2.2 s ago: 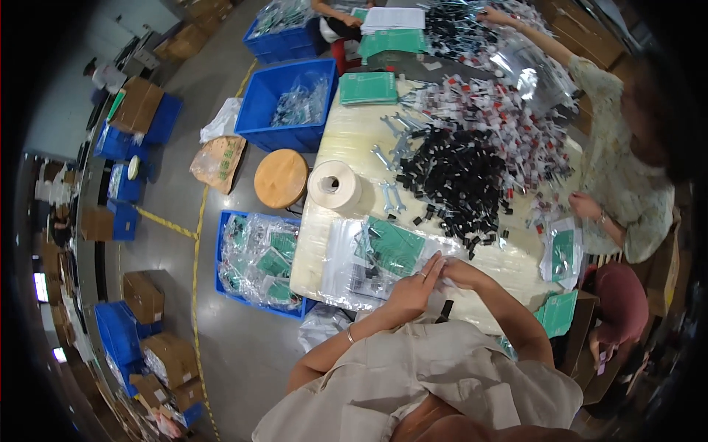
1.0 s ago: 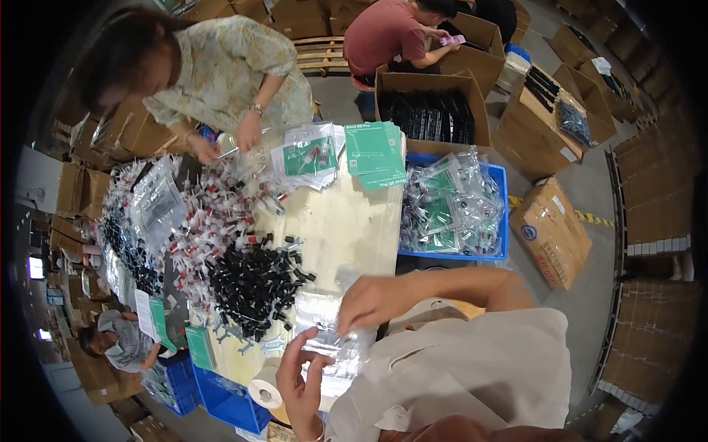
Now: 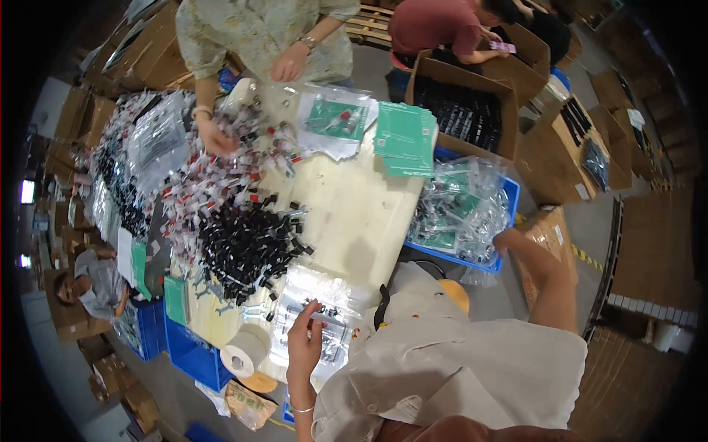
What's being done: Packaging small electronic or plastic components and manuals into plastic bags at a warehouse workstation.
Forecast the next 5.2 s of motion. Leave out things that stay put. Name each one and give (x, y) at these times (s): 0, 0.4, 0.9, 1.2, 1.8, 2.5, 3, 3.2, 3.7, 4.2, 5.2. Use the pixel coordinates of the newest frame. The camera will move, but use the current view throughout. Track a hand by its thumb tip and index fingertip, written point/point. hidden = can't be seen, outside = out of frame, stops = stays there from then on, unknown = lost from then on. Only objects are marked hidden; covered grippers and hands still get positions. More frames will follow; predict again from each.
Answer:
clear plastic bag with green manual and parts: (478, 215) hidden hidden hidden hidden hidden (488, 223) (488, 223) (471, 225) (482, 225) (468, 239)
left hand: (317, 320)/(315, 302) (333, 336)/(323, 324) (344, 335)/(325, 329) (342, 327)/(319, 326) (344, 315)/(316, 324) (342, 339)/(319, 334) (327, 346)/(311, 341) (327, 349)/(313, 344) (340, 332)/(330, 320) (339, 347)/(327, 339) (350, 326)/(339, 317)
right hand: (507, 257)/(504, 251) (401, 258)/(401, 253) (371, 274)/(365, 270) (382, 273)/(380, 268) (382, 263)/(377, 266) (387, 285)/(375, 289) (434, 238)/(432, 226) (458, 199)/(463, 173) (460, 210)/(464, 203) (464, 199)/(469, 175) (474, 233)/(483, 220)

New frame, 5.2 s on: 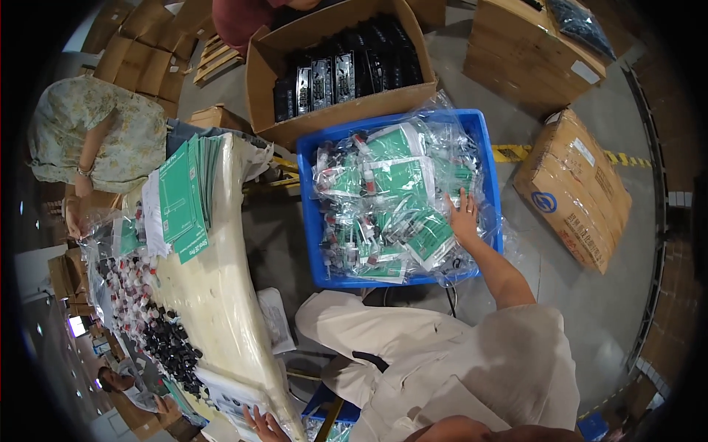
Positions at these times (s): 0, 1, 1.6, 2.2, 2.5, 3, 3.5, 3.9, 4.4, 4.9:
left hand: (265, 416)/(254, 408) (259, 416)/(246, 405) (272, 418)/(257, 407) (290, 418)/(276, 408) (293, 422)/(279, 413) (293, 415)/(277, 404) (289, 412)/(274, 402) (284, 414)/(271, 405) (268, 389)/(244, 386) (264, 377)/(243, 376)
right hand: (445, 215)/(446, 192) (433, 260)/(411, 233) (454, 255)/(463, 214) (477, 252)/(476, 249) (464, 251)/(461, 249) (403, 267)/(403, 263) (397, 223)/(389, 204) (393, 232)/(383, 203) (376, 192)/(370, 173) (386, 183)/(378, 162)

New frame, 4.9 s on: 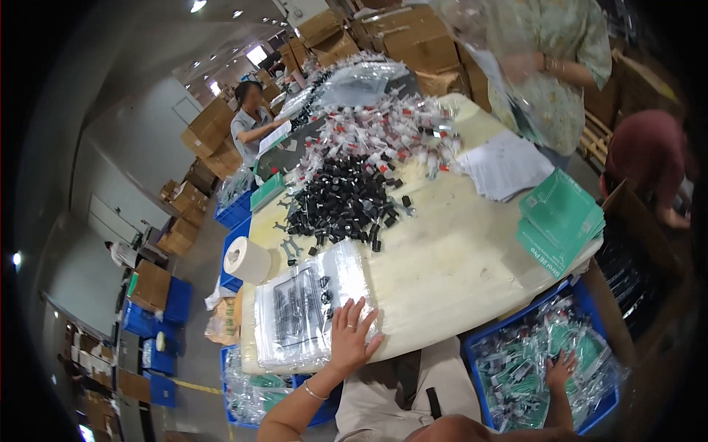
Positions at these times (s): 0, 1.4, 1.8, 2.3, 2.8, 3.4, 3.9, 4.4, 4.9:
left hand: (381, 336)/(375, 312) (233, 370)/(224, 373) (321, 256)/(311, 251) (341, 238)/(331, 231) (348, 295)/(338, 272) (354, 299)/(344, 273) (351, 298)/(343, 275) stops
right hand: (554, 362)/(569, 348) (371, 309)/(372, 284) (370, 313)/(370, 293) (364, 316)/(360, 298) (359, 252)/(345, 244) (374, 231)/(359, 227) (383, 218)/(367, 203) (350, 229)/(338, 223) (300, 259)/(290, 254)

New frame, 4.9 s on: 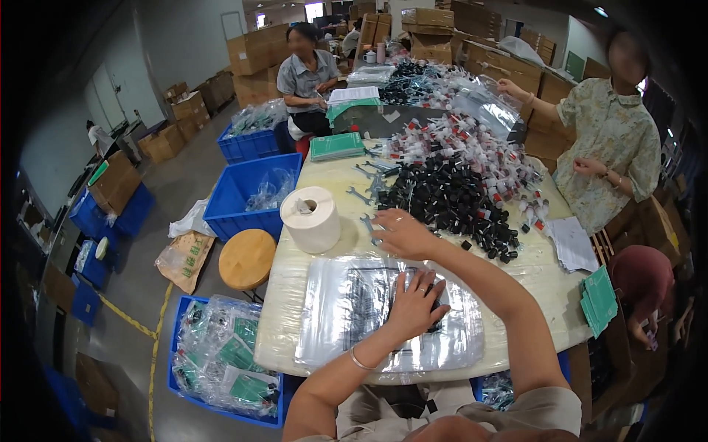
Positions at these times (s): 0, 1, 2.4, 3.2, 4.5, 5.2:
left hand: (447, 307)/(442, 283) (447, 306)/(441, 283) (454, 305)/(448, 282) (467, 376)/(462, 356) outside outside
right hand: (388, 243)/(378, 232) (438, 232)/(428, 228) (412, 226)/(402, 216) (449, 284)/(432, 276) (430, 428)/(417, 423) outside

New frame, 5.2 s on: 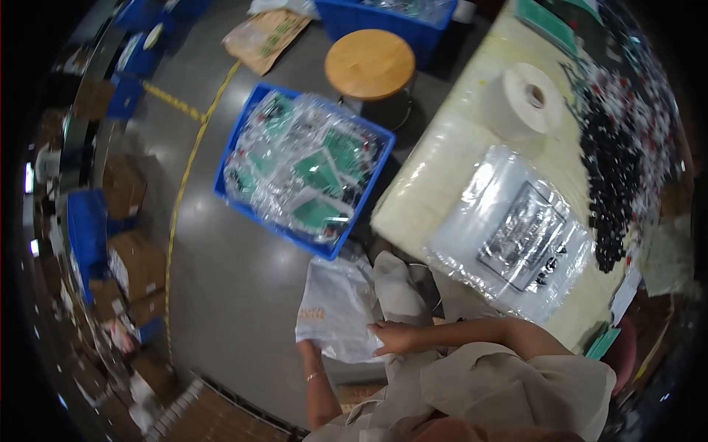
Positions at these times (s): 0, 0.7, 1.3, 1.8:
white plastic sack: (337, 309) (336, 289) (328, 292) (323, 306)
left hand: (300, 321)/(305, 313) (304, 291)/(305, 293) (319, 333)/(310, 330) (285, 337)/(288, 338)
right hand: (376, 354)/(370, 325) (351, 293)/(353, 283) (355, 278)/(355, 279) (313, 295)/(320, 295)

